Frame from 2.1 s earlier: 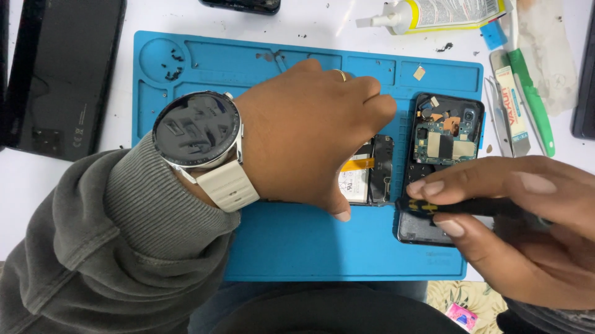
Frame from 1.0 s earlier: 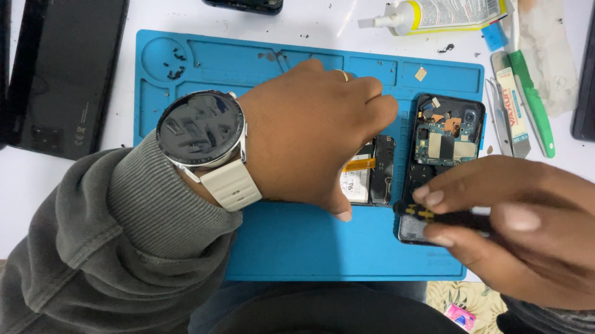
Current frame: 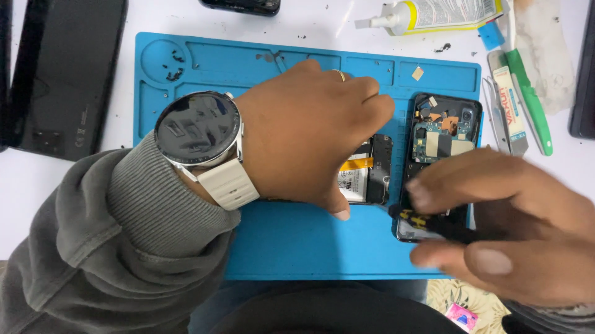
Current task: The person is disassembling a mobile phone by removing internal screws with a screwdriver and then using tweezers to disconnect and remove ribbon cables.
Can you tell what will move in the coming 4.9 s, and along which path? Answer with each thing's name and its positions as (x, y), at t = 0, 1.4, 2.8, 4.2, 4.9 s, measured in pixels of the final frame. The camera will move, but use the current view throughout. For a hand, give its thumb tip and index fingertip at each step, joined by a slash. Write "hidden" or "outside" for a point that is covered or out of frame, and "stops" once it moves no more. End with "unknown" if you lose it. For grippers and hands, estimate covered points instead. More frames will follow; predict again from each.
black screwdriver with yellow markings: (444, 227) (450, 217) (473, 197) (420, 186) (514, 151)
opened phone chassis with battery: (351, 178) (350, 178) (351, 177) (351, 177) (311, 171)
black loudspeaker cover module: (380, 170) (380, 170) (380, 170) (382, 169) (440, 117)
left hand: (339, 221)/(359, 128) (341, 221)/(356, 133) (340, 220)/(364, 126) (344, 216)/(380, 117) (409, 142)/(374, 140)
right hand: (427, 261)/(433, 202) (453, 241)/(506, 194) (466, 204)/(479, 153) (390, 220)/(440, 95) (425, 168)/(477, 78)

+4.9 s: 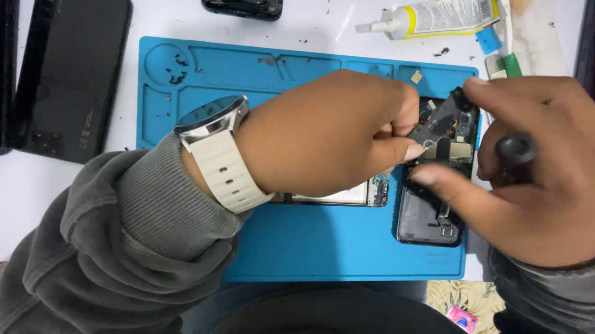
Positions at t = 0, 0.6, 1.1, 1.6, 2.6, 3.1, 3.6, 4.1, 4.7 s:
black screwdriver with yellow markings: hidden (563, 200) (569, 217) (543, 197) (498, 160) (464, 166) (551, 84) (523, 81) (523, 81)
black loudspeaker cover module: (440, 122) (456, 153) (454, 150) (480, 127) (446, 142) (429, 150) (437, 166) stops
curved metal tweezers: (493, 126) (493, 126) (493, 126) (493, 126) (493, 126) (493, 126) (493, 126) (493, 126) (514, 130)
left hand: (410, 146)/(376, 145) (411, 104)/(428, 122) (411, 127)/(428, 124) (394, 119)/(427, 115) (430, 150)/(445, 117) (404, 59)/(399, 65) (373, 109)/(365, 111) (350, 108)/(332, 123) (345, 171)/(350, 129)
right hand: (425, 172)/(476, 85) (493, 177)/(498, 192) (488, 181)/(496, 192) (537, 145)/(521, 120) (425, 152)/(439, 145) (457, 172)/(443, 173) (525, 98)/(538, 72) (517, 92)/(548, 78) (546, 82)/(540, 66)

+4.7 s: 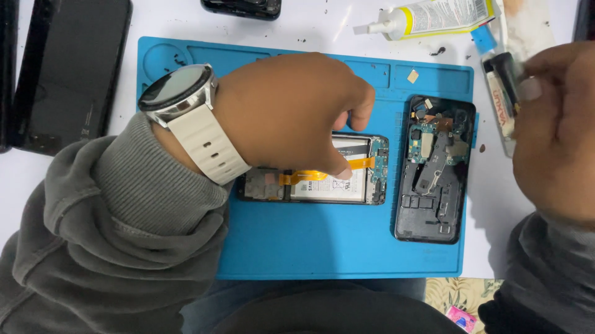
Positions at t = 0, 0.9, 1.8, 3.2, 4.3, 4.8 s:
curved metal tweezers: (509, 130) (421, 153) (428, 156) (432, 150) (434, 153) (504, 164)
orange ribbon cable: (322, 174) (322, 174) (322, 174) (333, 173) (341, 174) (407, 185)
left hand: (344, 171)/(349, 129) (343, 174)/(347, 129) (346, 176)/(350, 132) (348, 178)/(351, 130) (351, 177)/(352, 133) (402, 123)/(331, 139)
right hand: (541, 83)/(535, 67) (439, 170)/(424, 144) (438, 172)/(425, 154) (437, 167)/(426, 148) (435, 166)/(417, 150) (507, 174)/(476, 156)

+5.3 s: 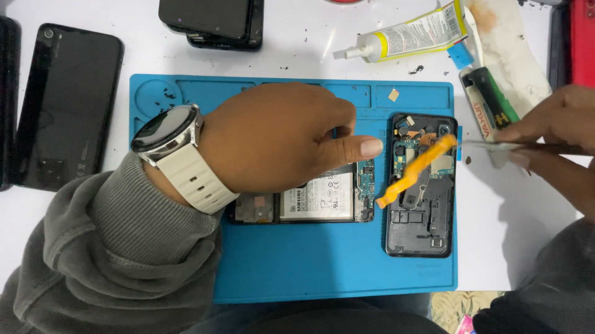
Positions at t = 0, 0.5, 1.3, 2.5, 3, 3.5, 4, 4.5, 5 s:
curved metal tweezers: (507, 146) (423, 186) (420, 150) (442, 143) (441, 215) (421, 146) (465, 158) (454, 252) (436, 230)
left hand: (372, 147)/(327, 160) (372, 147)/(316, 156) (371, 146)/(315, 153) (368, 148)/(316, 155) (364, 150)/(316, 155) (366, 152)/(319, 155) (363, 151)/(318, 156) stops
right hand: (516, 152)/(497, 133) (414, 195)/(395, 172) (414, 148)/(405, 133) (439, 151)/(431, 146) (444, 217)/(418, 215) (419, 151)/(410, 140) (440, 177)/(445, 160) (447, 252)/(437, 257) (452, 233)/(414, 231)

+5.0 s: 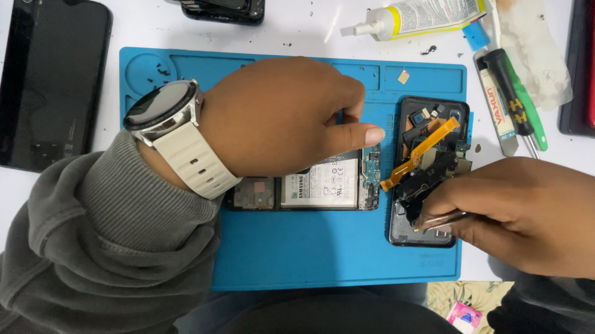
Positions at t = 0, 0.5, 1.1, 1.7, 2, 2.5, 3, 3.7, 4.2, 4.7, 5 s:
curved metal tweezers: (444, 219) (442, 171) (416, 210) (418, 207) (420, 196) (430, 188) (425, 186) (403, 163) (389, 161) (394, 162) (413, 145)
left hand: (373, 135)/(321, 139) (345, 152)/(339, 128) (345, 154)/(338, 130) (345, 153)/(338, 129) (347, 154)/(338, 130) (347, 152)/(337, 132) (346, 150)/(337, 132) (347, 151)/(363, 134) (350, 148)/(378, 129) (347, 151)/(374, 132) (355, 140)/(372, 118)
right hand: (461, 222)/(422, 220) (446, 180)/(407, 147) (430, 225)/(410, 197) (427, 217)/(410, 199) (427, 212)/(410, 188) (434, 207)/(415, 176) (428, 202)/(410, 177) (413, 180)/(400, 156) (408, 184)/(395, 159) (411, 181)/(399, 159) (449, 156)/(423, 134)

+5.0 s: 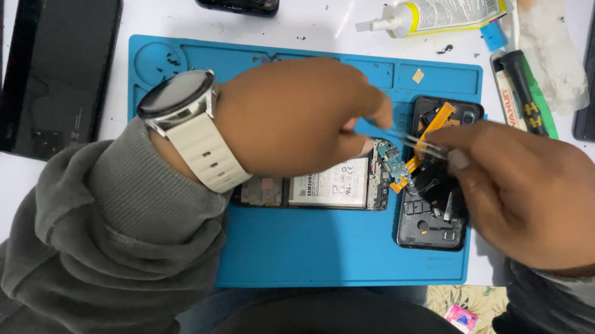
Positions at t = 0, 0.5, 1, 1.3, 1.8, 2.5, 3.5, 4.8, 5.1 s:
opened phone chassis with battery: (311, 177) (311, 177) (311, 177) (311, 177) (311, 177) (311, 177) (311, 177) (358, 183) (374, 157)
curved metal tweezers: (426, 147) (442, 129) (453, 157) (433, 167) (444, 167) (488, 138) (467, 125) (471, 119) (501, 100)
small blue charging board: (394, 163) (394, 163) (394, 163) (391, 162) (407, 160) (419, 186) stops
left hand: (366, 140)/(384, 118) outside outside outside outside outside (387, 46)/(351, 78) (318, 200)/(340, 160) (384, 209)/(386, 119)
right hand: (463, 160)/(436, 136) (461, 141)/(454, 125) (451, 170)/(445, 146) (446, 171)/(437, 153) (456, 168)/(452, 142) (511, 137)/(516, 136) (478, 122)/(479, 124) (484, 115)/(488, 117) (528, 97)/(521, 81)

